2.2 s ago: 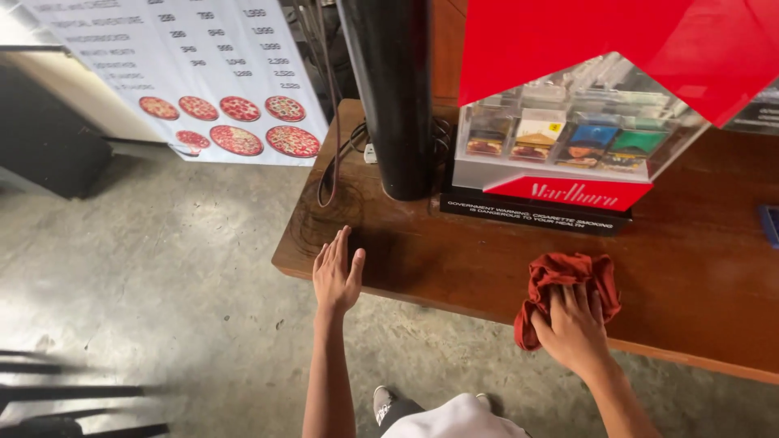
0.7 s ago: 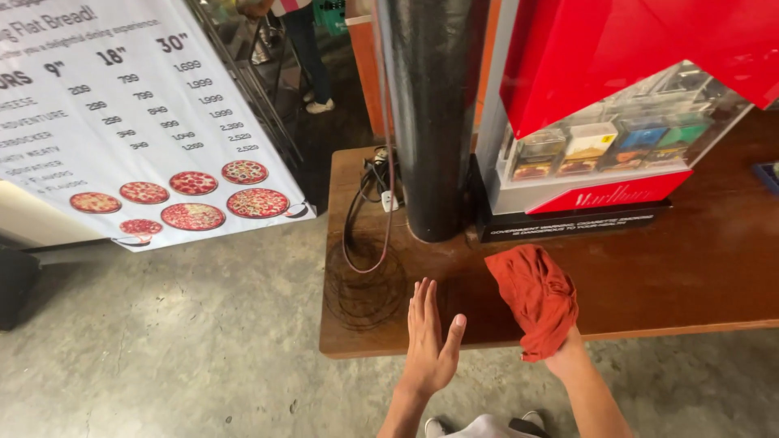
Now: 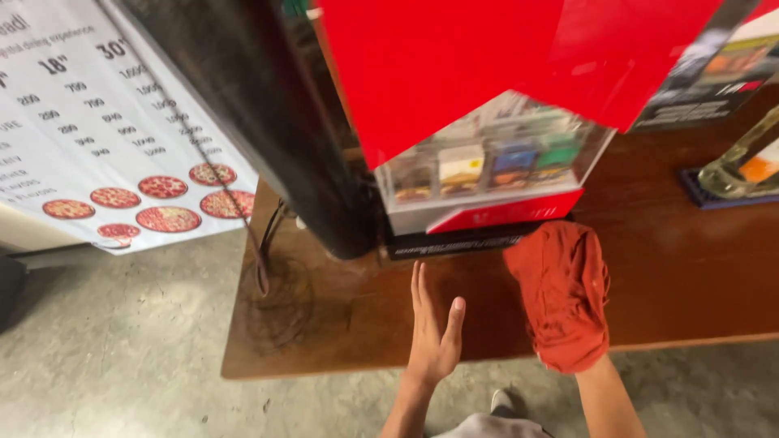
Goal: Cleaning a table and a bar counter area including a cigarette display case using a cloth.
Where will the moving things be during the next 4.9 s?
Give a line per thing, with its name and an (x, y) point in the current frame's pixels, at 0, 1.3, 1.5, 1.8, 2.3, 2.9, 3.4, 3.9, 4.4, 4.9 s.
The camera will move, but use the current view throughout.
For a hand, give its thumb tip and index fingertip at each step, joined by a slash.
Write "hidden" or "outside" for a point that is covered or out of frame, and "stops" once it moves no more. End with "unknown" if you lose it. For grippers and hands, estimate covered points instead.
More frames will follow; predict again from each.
red cloth: (561, 292) (448, 14) (376, 20) (404, 23) outside (422, 51) (586, 149) (571, 239) (462, 218) (474, 232)
left hand: (459, 300)/(420, 265) (354, 56)/outside (331, 60)/outside (318, 64)/outside (301, 61)/outside (249, 51)/outside (352, 155)/(278, 40) (499, 205)/(496, 187) (476, 223)/(484, 214) (461, 264)/(451, 209)
right hand: (569, 299)/(558, 271) (388, 94)/(400, 16) (334, 105)/(331, 20) (388, 101)/(386, 39) (403, 61)/outside (385, 109)/(404, 87) (539, 164)/(568, 130) (626, 251)/(622, 219) (504, 309)/(522, 226) (490, 251)/(505, 215)

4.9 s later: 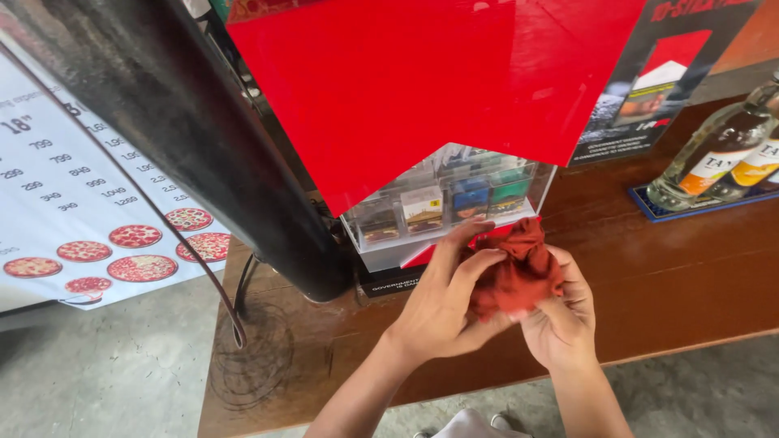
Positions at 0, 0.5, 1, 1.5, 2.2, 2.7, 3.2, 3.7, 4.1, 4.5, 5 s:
red cloth: (516, 273) (498, 313) (480, 294) (463, 275) (546, 29) (411, 25) (405, 113) (568, 124) (568, 120) (369, 82) (465, 89)
left hand: (520, 314)/(500, 253) (520, 316)/(509, 308) (505, 290)/(481, 313) (462, 290)/(460, 227) (353, 197)/(330, 179) stops
right hand: (529, 289)/(536, 248) (522, 307)/(518, 268) (519, 312)/(466, 295) (463, 285)/(446, 260) (508, 27)/outside (419, 79)/(405, 46) (401, 166)/(391, 144) (546, 155)/(545, 135) (539, 143)/(554, 122) (385, 131)/(365, 109) (456, 66)/(455, 29)

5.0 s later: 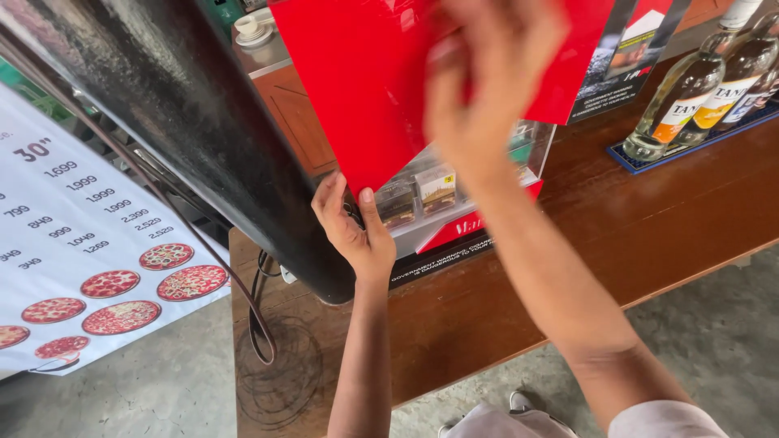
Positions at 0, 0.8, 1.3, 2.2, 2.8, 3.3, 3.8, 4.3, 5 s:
red cloth: (469, 55) (586, 63) (618, 39) (347, 123) (314, 78) (393, 53) (439, 157) (449, 136) (387, 152)
left hand: (366, 191)/(342, 175) (423, 86)/(336, 57) (492, 80)/(419, 39) (377, 205)/(323, 180) (374, 214)/(314, 187) (378, 215)/(314, 189) (384, 221)/(319, 195) (371, 223)/(318, 200) (373, 226)/(320, 213)
right hand: (455, 37)/outside (578, 91)/(572, 74) (596, 71)/(608, 48) (362, 163)/(330, 138) (338, 138)/(303, 105) (417, 77)/(385, 35) (430, 187)/(429, 162) (432, 157)/(434, 137) (391, 189)/(382, 166)

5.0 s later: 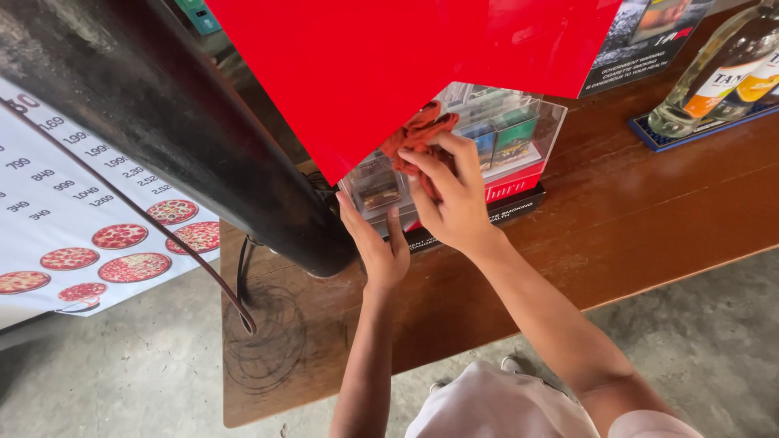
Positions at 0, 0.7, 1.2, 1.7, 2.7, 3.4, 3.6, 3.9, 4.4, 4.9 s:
red cloth: (419, 139) (532, 202) (526, 186) (533, 197) (478, 212) (427, 220) (458, 215) (573, 206) (758, 409) outside
left hand: (394, 211)/(342, 195) (387, 209)/(339, 195) (383, 214)/(332, 204) (385, 216)/(329, 205) (395, 211)/(351, 190) (405, 221)/(379, 194) (416, 224)/(384, 199) (430, 238)/(367, 228) outside outside
right hand: (418, 177)/(412, 155) (538, 174)/(551, 152) (538, 154)/(548, 133) (542, 169)/(553, 144) (475, 207)/(484, 194) (421, 256)/(411, 237) (460, 246)/(452, 223) (580, 206)/(579, 189) (755, 411)/(746, 399) outside

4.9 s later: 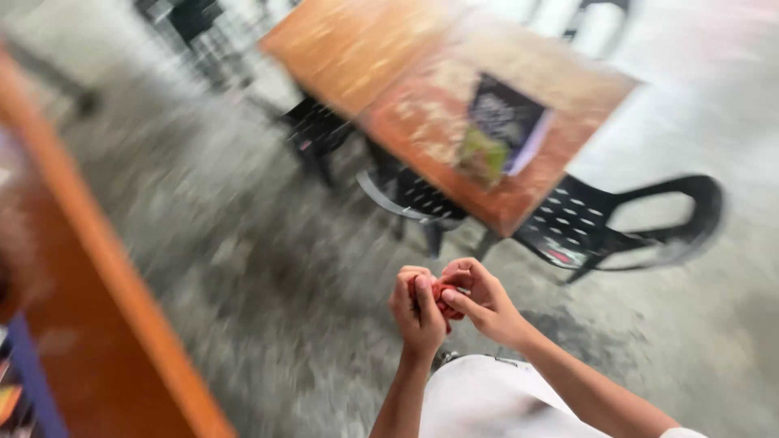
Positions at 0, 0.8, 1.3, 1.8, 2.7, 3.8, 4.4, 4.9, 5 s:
red cloth: (443, 299) (402, 209) (378, 168) (380, 175) (397, 192) (392, 202) (392, 220) (392, 239) (394, 240)
left hand: (421, 272)/(427, 281) (383, 171)/(385, 180) (325, 142)/(337, 158) (374, 140)/(368, 143) (387, 175)/(403, 170) (387, 163)/(430, 168) (398, 192)/(427, 195) (420, 215)/(427, 220) (425, 222)/(430, 225)
right hand: (450, 294)/(446, 276) (412, 230)/(421, 203) (411, 162)/(411, 158) (420, 187)/(410, 188) (396, 204)/(419, 210) (384, 239)/(406, 246) (391, 261)/(393, 265) (388, 269)/(389, 275) (383, 266)/(387, 273)

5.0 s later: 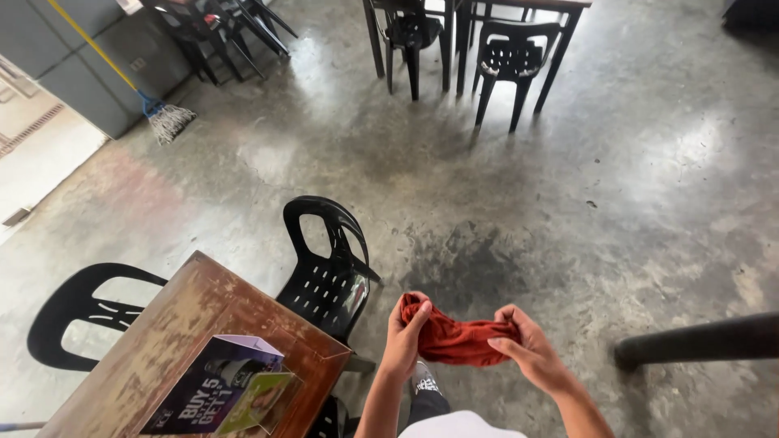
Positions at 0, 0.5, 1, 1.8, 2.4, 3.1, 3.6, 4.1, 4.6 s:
red cloth: (458, 337) (484, 305) (509, 281) (463, 242) (452, 224) (473, 227) (464, 193) (425, 202) (375, 265)
left hand: (426, 306)/(426, 301) (442, 291)/(439, 273) (452, 290)/(444, 274) (436, 244)/(426, 228) (424, 221)/(418, 204) (434, 205)/(437, 210) (426, 177)/(428, 181) (393, 217)/(368, 203) (359, 318)/(343, 321)
right hand: (494, 339)/(499, 332) (535, 299)/(534, 288) (558, 281)/(548, 244) (510, 243)/(486, 223) (493, 212)/(474, 198) (511, 207)/(495, 204) (503, 175)/(488, 174) (444, 175)/(416, 188) (390, 269)/(363, 285)

